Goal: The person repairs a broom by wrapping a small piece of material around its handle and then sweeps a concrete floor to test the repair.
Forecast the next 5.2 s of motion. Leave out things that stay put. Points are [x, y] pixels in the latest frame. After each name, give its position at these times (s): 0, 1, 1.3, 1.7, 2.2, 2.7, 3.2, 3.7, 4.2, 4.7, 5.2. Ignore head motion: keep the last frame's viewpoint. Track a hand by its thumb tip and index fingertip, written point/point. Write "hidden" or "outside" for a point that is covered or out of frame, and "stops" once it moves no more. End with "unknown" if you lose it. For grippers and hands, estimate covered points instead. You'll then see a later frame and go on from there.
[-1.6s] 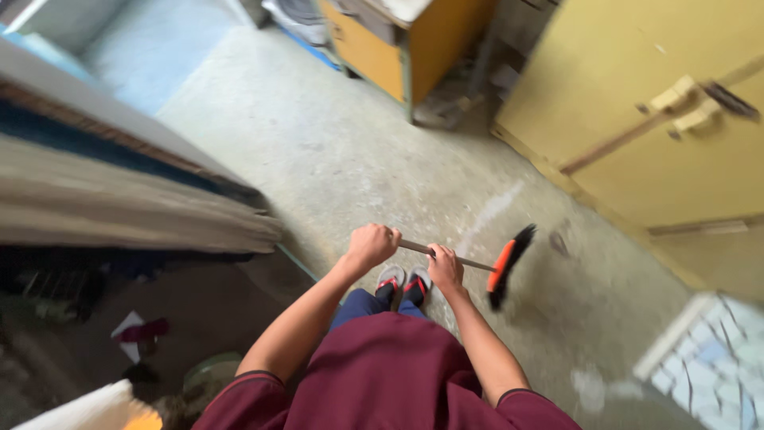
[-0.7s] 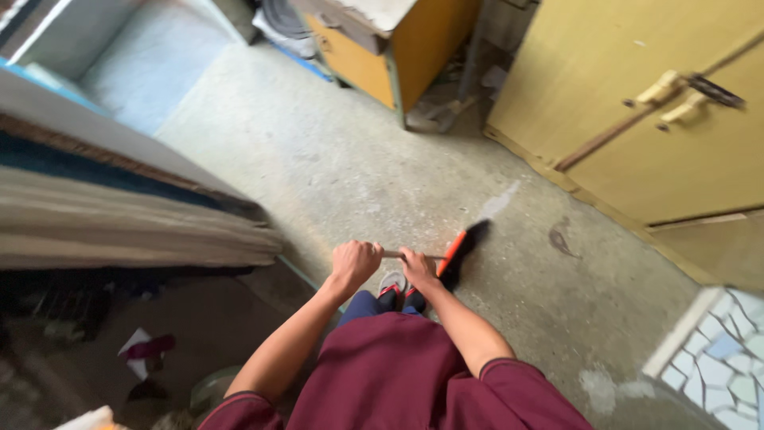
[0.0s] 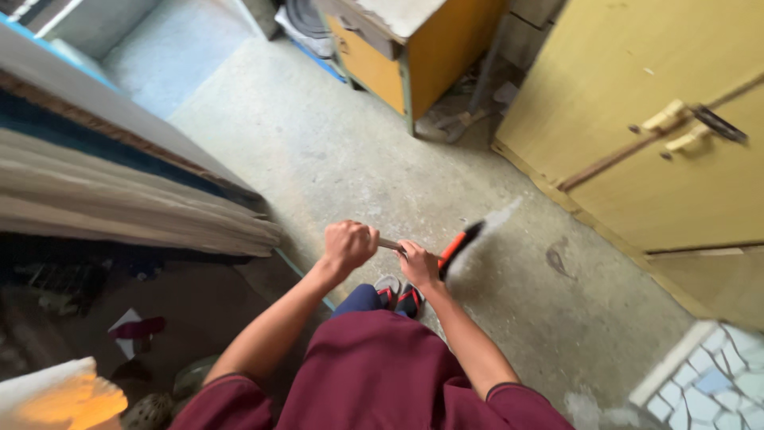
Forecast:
broom with orange head and black bristles: [449, 253] [514, 316] [475, 285] [416, 238] [313, 157] [325, 164] [439, 259] [498, 315] [421, 243] [428, 243] [520, 282]
left hand: [372, 230]/[363, 243] [448, 284]/[431, 287] [423, 268]/[420, 266] [366, 227]/[365, 228] [276, 162]/[272, 172] [297, 159]/[294, 171] [379, 196]/[372, 212] [430, 265]/[423, 264] [385, 258]/[377, 251] [387, 253]/[378, 248] [443, 248]/[430, 248]
right hand: [397, 253]/[400, 246] [457, 297]/[470, 279] [429, 278]/[433, 273] [380, 242]/[383, 236] [305, 186]/[303, 179] [310, 179]/[313, 175] [394, 234]/[399, 229] [435, 277]/[439, 273] [385, 259]/[384, 249] [387, 257]/[390, 244] [452, 270]/[457, 260]

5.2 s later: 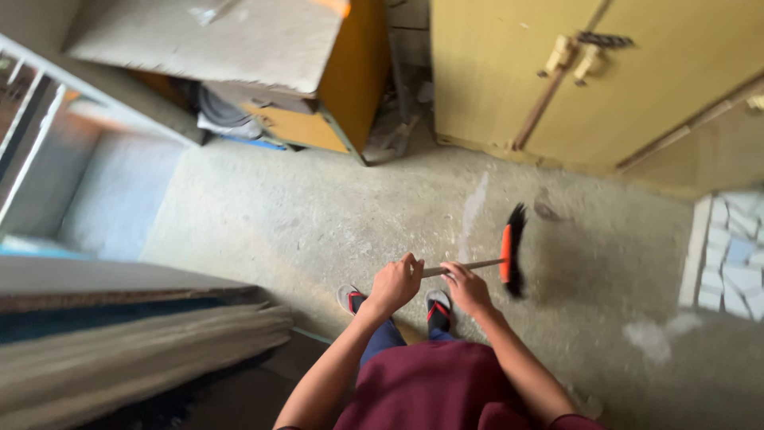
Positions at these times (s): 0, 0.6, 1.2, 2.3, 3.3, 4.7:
broom with orange head and black bristles: [505, 259] [528, 295] [504, 285] [516, 253] [488, 272] [439, 270]
left hand: [421, 263]/[412, 269] [445, 301]/[442, 297] [412, 310]/[405, 308] [402, 280]/[393, 281] [407, 286]/[427, 281] [384, 266]/[384, 267]
right hand: [444, 278]/[444, 266] [470, 293]/[462, 299] [434, 293]/[431, 297] [430, 269]/[435, 265] [427, 270]/[424, 270] [384, 278]/[392, 263]

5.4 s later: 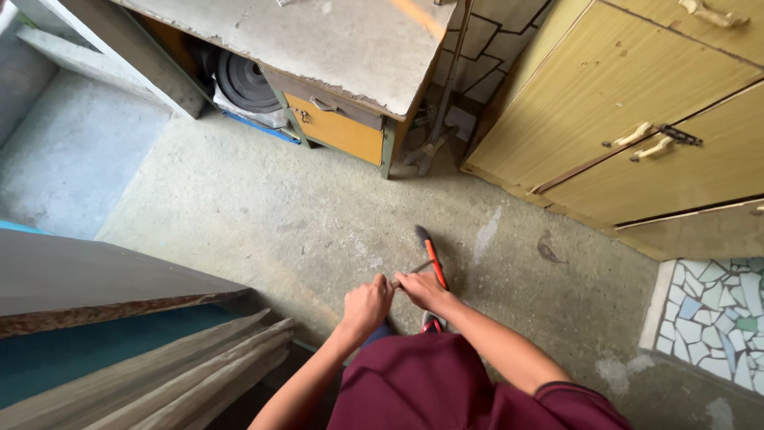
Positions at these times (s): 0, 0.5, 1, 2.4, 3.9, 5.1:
broom with orange head and black bristles: [433, 260] [532, 310] [590, 358] [381, 202] [406, 233] [448, 253]
left hand: [392, 284]/[380, 288] [426, 300]/[425, 298] [463, 321]/[466, 319] [342, 220]/[328, 217] [373, 247]/[362, 246] [390, 251]/[401, 248]
right hand: [401, 288]/[401, 283] [443, 308]/[450, 302] [482, 325]/[488, 321] [350, 227]/[350, 219] [372, 252]/[374, 247] [402, 257]/[403, 250]

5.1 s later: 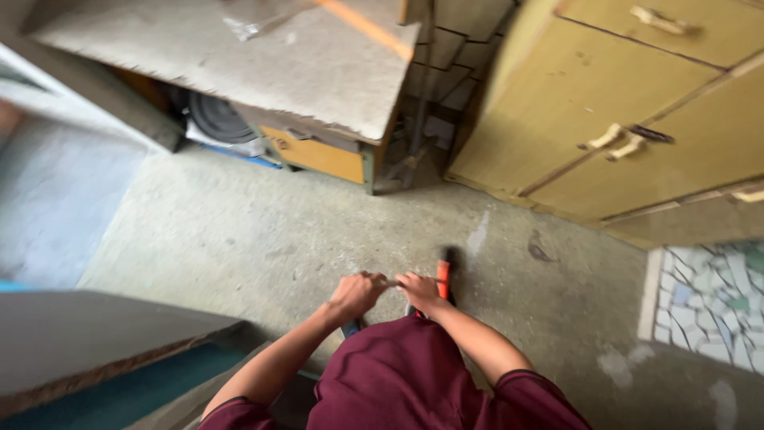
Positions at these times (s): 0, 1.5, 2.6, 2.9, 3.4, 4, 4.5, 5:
broom with orange head and black bristles: [442, 281] [381, 253] [516, 309] [514, 301] [521, 294] [519, 286] [528, 285] [501, 281]
left hand: [382, 288]/[393, 283] [371, 276]/[368, 267] [439, 324]/[430, 309] [424, 315]/[413, 309] [449, 298]/[442, 294] [473, 316]/[464, 310] [462, 313]/[455, 307] [443, 302]/[441, 289]
right hand: [397, 288]/[397, 280] [376, 263]/[370, 256] [452, 315]/[453, 306] [440, 307]/[436, 300] [455, 293]/[451, 287] [467, 299]/[466, 294] [462, 303]/[464, 297] [448, 290]/[451, 285]

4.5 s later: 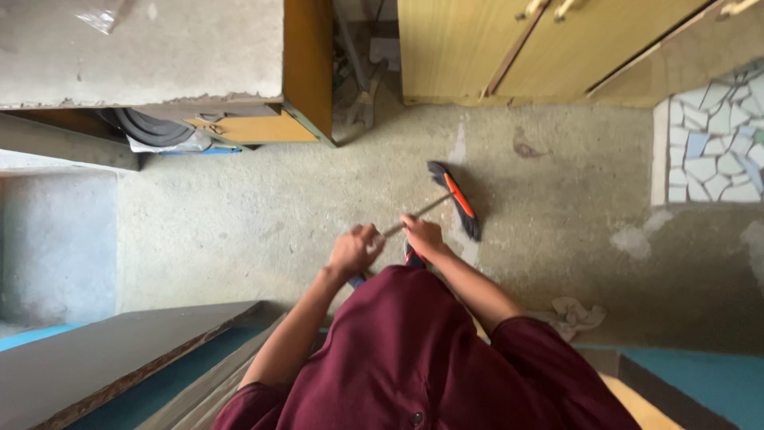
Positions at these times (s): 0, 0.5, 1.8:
broom with orange head and black bristles: [455, 193] [426, 198] [457, 220]
left hand: [382, 241]/[374, 237] [362, 235]/[361, 223] [335, 242]/[334, 232]
right hand: [402, 230]/[402, 223] [384, 221]/[386, 215] [377, 231]/[382, 225]

